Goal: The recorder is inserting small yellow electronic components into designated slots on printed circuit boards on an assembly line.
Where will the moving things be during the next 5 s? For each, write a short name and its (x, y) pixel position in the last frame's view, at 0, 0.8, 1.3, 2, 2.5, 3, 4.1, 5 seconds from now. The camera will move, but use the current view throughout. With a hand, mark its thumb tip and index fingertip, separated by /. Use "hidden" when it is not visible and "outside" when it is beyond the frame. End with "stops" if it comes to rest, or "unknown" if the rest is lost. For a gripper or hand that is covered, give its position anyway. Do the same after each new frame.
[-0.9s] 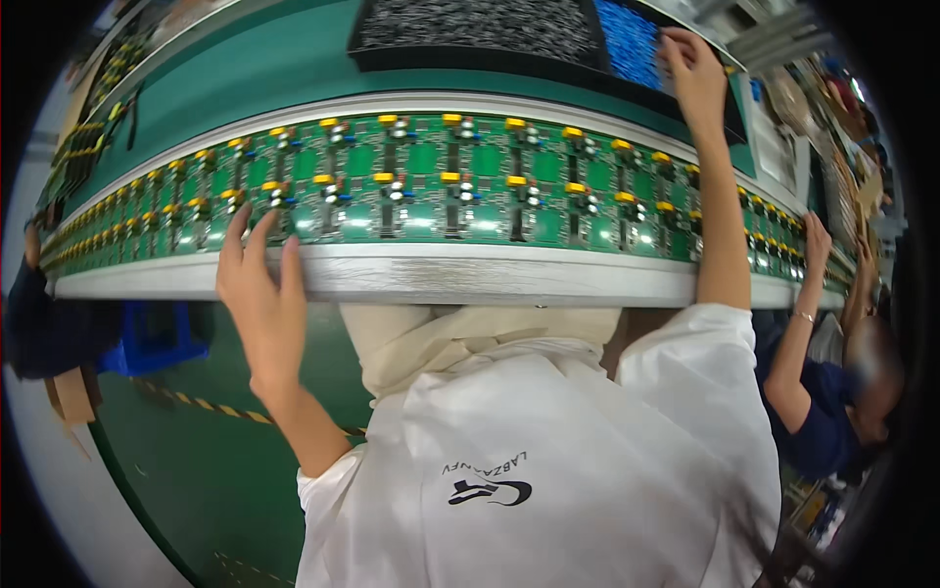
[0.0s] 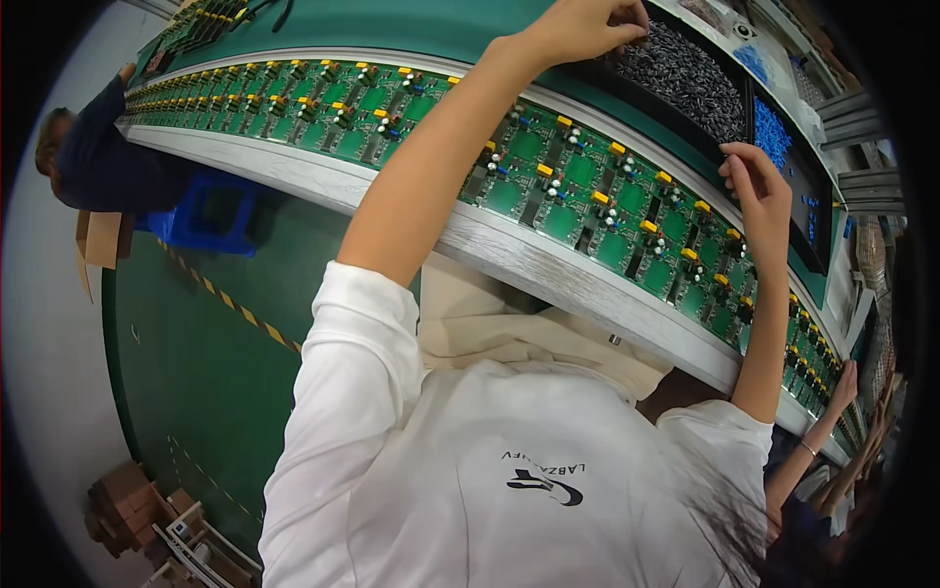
small blue capacitor: (724, 150) (705, 125) (419, 58) (382, 73) (379, 76) (434, 91) stops
small black diode: (645, 32) (663, 146) (460, 204) (446, 204) (398, 134) (421, 72) (423, 77) hidden
small blue capacitor: hidden hidden hidden hidden hidden hidden (792, 171) (755, 136)
left hand: (642, 37)/(636, 32) (649, 172)/(656, 157) (443, 218)/(448, 204) (432, 217)/(435, 201) (387, 150)/(385, 131) (408, 77)/(411, 72) (413, 80)/(416, 72) (440, 104)/(444, 95)
right hand: (731, 157)/(720, 146) (716, 119)/(708, 117) (422, 62)/(428, 55) (390, 67)/(395, 66) (380, 67)/(387, 61) (809, 139)/(810, 140) (791, 171)/(787, 173) (753, 132)/(750, 132)

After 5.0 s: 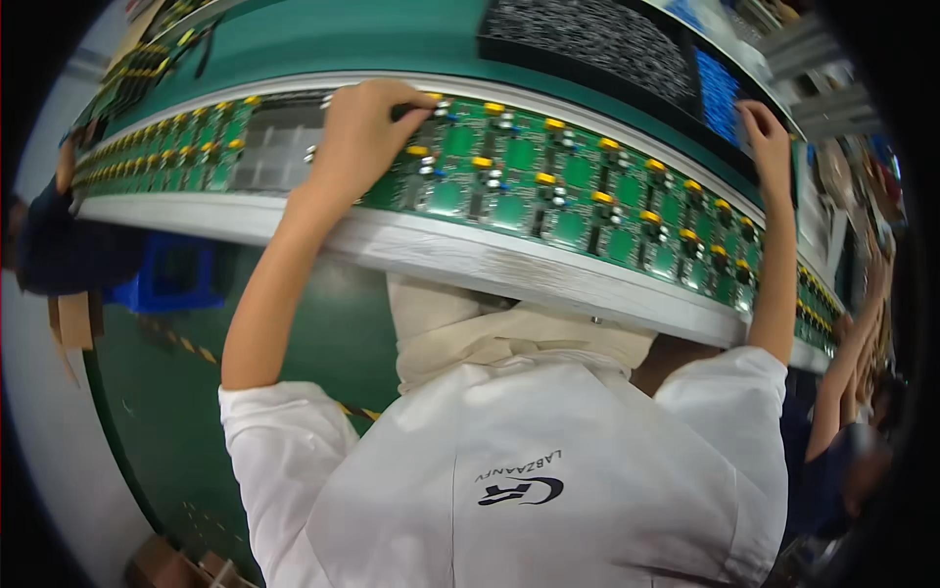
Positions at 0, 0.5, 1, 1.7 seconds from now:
small blue capacitor: (742, 107) (522, 99) (392, 135) (383, 145)
left hand: (420, 110)/(422, 99) (484, 5)/(486, 3) (538, 12)/(540, 6) outside
right hand: (741, 104)/(735, 102) (530, 106)/(522, 95) (404, 129)/(397, 122) (391, 144)/(388, 135)

